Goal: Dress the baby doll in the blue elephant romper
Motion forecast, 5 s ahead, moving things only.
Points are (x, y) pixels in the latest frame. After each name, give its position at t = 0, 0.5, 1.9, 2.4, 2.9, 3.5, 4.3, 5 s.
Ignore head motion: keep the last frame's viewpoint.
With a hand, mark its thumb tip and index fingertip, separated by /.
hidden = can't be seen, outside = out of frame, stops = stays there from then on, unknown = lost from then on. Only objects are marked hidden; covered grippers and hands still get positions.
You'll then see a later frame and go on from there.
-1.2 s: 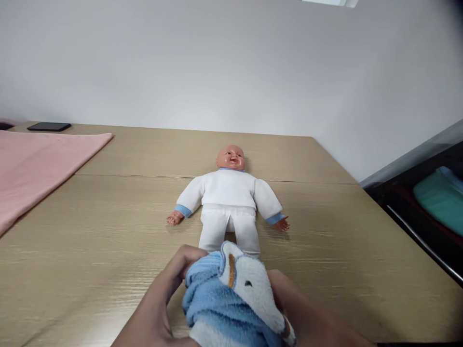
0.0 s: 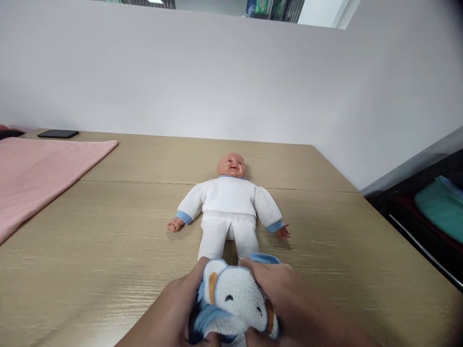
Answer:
blue elephant romper: (233, 307) (228, 312) (216, 339) (221, 335) (232, 330) (233, 316) (241, 300) (255, 306)
left hand: (218, 339)/(229, 280) (202, 344)/(227, 295) outside/(207, 310) (195, 333)/(206, 307) (192, 301)/(194, 288) (192, 299)/(192, 284) (208, 268)/(213, 226) unknown
right hand: (249, 327)/(244, 304) (247, 328)/(247, 301) outside/(218, 301) outside/(219, 278) (238, 319)/(220, 288) (240, 304)/(252, 300) (261, 284)/(257, 273) (274, 302)/(250, 282)

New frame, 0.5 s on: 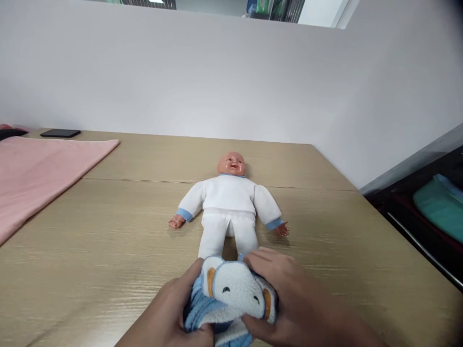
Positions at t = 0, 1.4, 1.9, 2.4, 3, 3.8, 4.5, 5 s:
blue elephant romper: (228, 304) (216, 331) (221, 327) (231, 322) (233, 309) (240, 293) (254, 298) (249, 295)
left hand: (203, 333)/(227, 288) (194, 341)/(207, 304) (196, 326)/(206, 300) (193, 295)/(195, 282) (193, 292)/(192, 279) (208, 263)/(213, 223) unknown
right hand: (246, 319)/(246, 293) (230, 340)/(218, 295) (230, 342)/(219, 273) (237, 312)/(220, 282) (239, 297)/(251, 293) (260, 277)/(256, 267) (272, 294)/(249, 277) (279, 336)/(259, 298)

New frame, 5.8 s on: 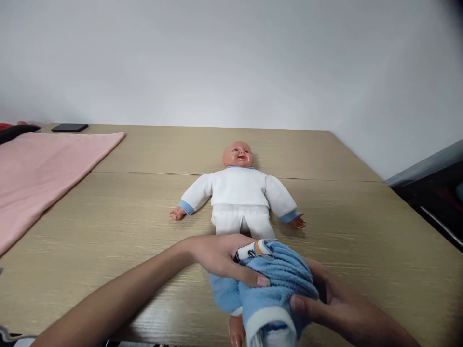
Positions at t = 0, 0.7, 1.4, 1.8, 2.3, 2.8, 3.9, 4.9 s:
blue elephant romper: (266, 287) (270, 281) (273, 324) (274, 312) (269, 300) (265, 292) (263, 270) (245, 239)
left hand: (265, 313)/(277, 286) (264, 298)/(272, 280) (257, 319)/(258, 290) (258, 309)/(269, 280) (264, 303)/(272, 262) (261, 311)/(264, 275) (269, 280)/(258, 248) (221, 204)/(217, 208)
right hand: (288, 304)/(263, 264) (290, 284)/(283, 268) (287, 330)/(274, 300) (294, 322)/(287, 295) (283, 318)/(286, 299) (293, 310)/(297, 291) (290, 239)/(284, 242) (261, 199)/(263, 202)

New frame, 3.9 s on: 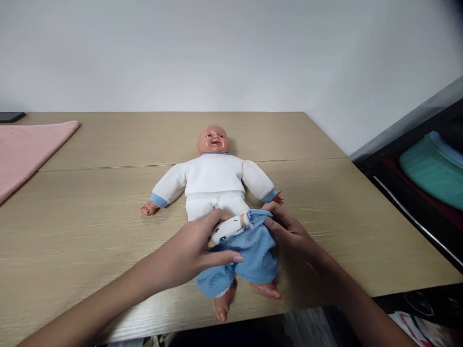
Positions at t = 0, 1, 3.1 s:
baby doll: (216, 195) (216, 195) (225, 192)
blue elephant romper: (240, 251) (223, 224) (231, 220)
left hand: (244, 259)/(235, 230) (197, 192)/(194, 197) (191, 200)/(198, 195)
right hand: (265, 218)/(261, 221) (237, 183)/(241, 186) (255, 185)/(246, 189)

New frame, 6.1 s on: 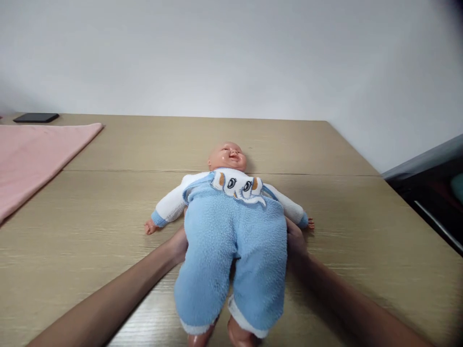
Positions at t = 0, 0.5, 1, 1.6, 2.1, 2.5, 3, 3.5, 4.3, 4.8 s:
baby doll: hidden (237, 213) (230, 204) stops
blue elephant romper: hidden (239, 246) (229, 244) (231, 233) (231, 229) (229, 228) (220, 223) (210, 226) (226, 229) (229, 230)

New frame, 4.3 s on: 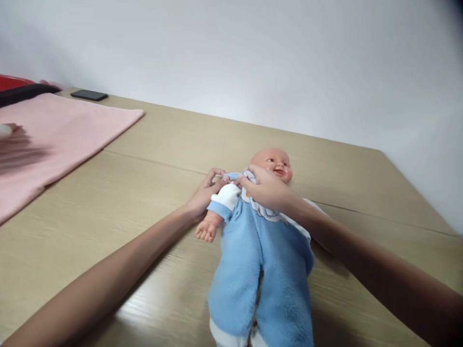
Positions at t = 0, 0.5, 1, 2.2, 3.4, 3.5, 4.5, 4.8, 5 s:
blue elephant romper: (263, 262) (265, 263) (267, 262) (266, 264) (271, 273) (271, 273) (266, 266) stops
left hand: (235, 178)/(224, 177) (239, 184)/(240, 187) (246, 175)/(239, 182) (246, 198)/(238, 186) (327, 250)/(330, 246) (330, 249)/(333, 244) (306, 204)/(303, 204) (298, 192)/(300, 191) (302, 194)/(305, 190)
right hand: (239, 176)/(243, 184) (241, 185)/(250, 187) (248, 177)/(253, 179) (320, 232)/(321, 217) (319, 240)/(333, 237) (320, 243)/(331, 236) (325, 211)/(313, 216) (311, 198)/(302, 201) (310, 198)/(302, 200)

